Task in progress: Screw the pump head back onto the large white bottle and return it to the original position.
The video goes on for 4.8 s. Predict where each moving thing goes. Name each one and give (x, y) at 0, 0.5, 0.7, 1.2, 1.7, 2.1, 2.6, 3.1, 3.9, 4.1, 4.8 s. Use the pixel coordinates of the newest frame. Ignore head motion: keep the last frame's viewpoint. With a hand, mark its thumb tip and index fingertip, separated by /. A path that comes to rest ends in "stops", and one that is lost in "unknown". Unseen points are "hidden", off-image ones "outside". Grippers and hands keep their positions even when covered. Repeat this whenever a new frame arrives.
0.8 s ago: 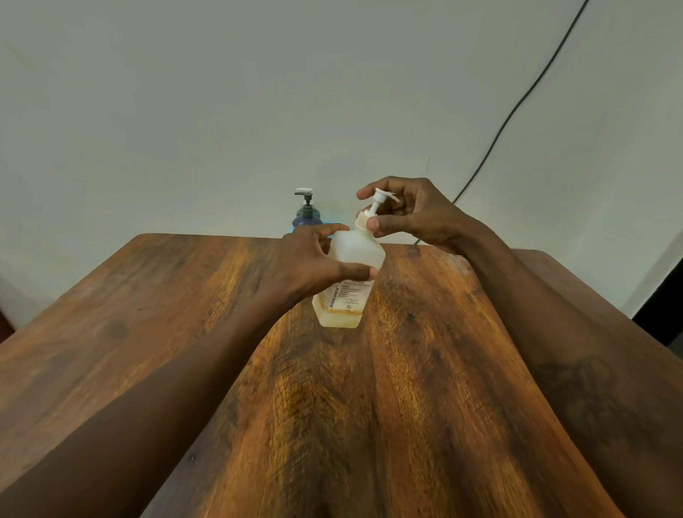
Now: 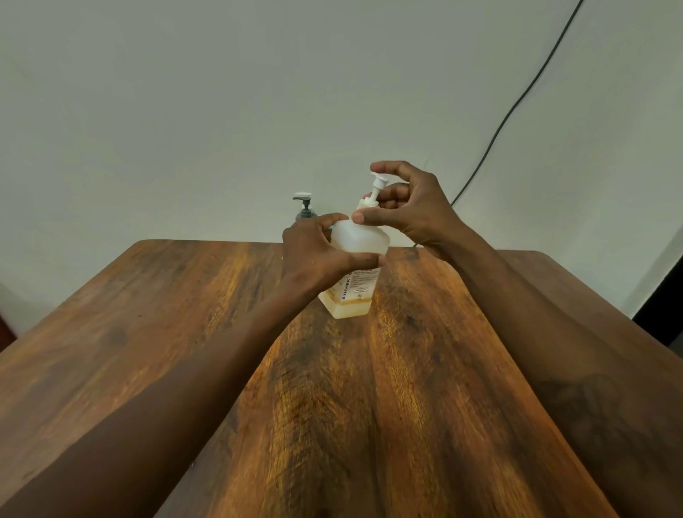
large translucent white bottle: (354, 265) (356, 271) (356, 271) (354, 270) (357, 265) (357, 257) (361, 253) (364, 257) (375, 256) (382, 252) (398, 249)
white pump head: (376, 190) (373, 196) (374, 196) (372, 194) (373, 186) (374, 182) (381, 174) (382, 177) (390, 179) (391, 177) (400, 179)
left hand: (382, 249)/(352, 218) (379, 257)/(355, 225) (377, 257)/(355, 225) (377, 254)/(352, 222) (381, 246)/(349, 210) (382, 237)/(353, 210) (390, 233)/(359, 204) (392, 238)/(362, 208) (398, 239)/(370, 209) (402, 233)/(374, 206) (414, 236)/(390, 210)
right hand: (357, 218)/(372, 175) (376, 229)/(365, 174) (369, 228)/(362, 177) (371, 217)/(362, 172) (349, 207)/(375, 188) (374, 207)/(371, 166) (366, 195)/(375, 158) (366, 192)/(378, 166) (364, 197)/(393, 177) (384, 190)/(388, 166) (393, 198)/(408, 174)

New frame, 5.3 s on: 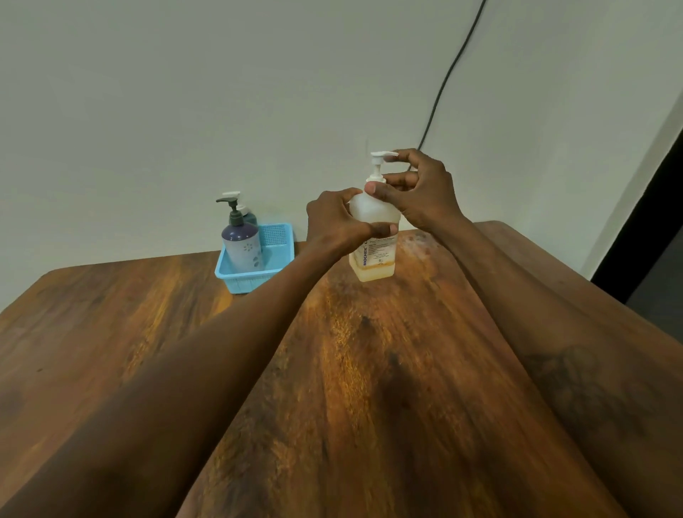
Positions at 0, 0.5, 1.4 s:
large translucent white bottle: (375, 234) (407, 224) (419, 214)
white pump head: (378, 167) (412, 175) (425, 172)
left hand: (394, 221)/(366, 198) (427, 219)/(403, 198) (431, 212)/(405, 193)
right hand: (368, 186)/(387, 160) (406, 192)/(417, 190) (419, 186)/(427, 188)

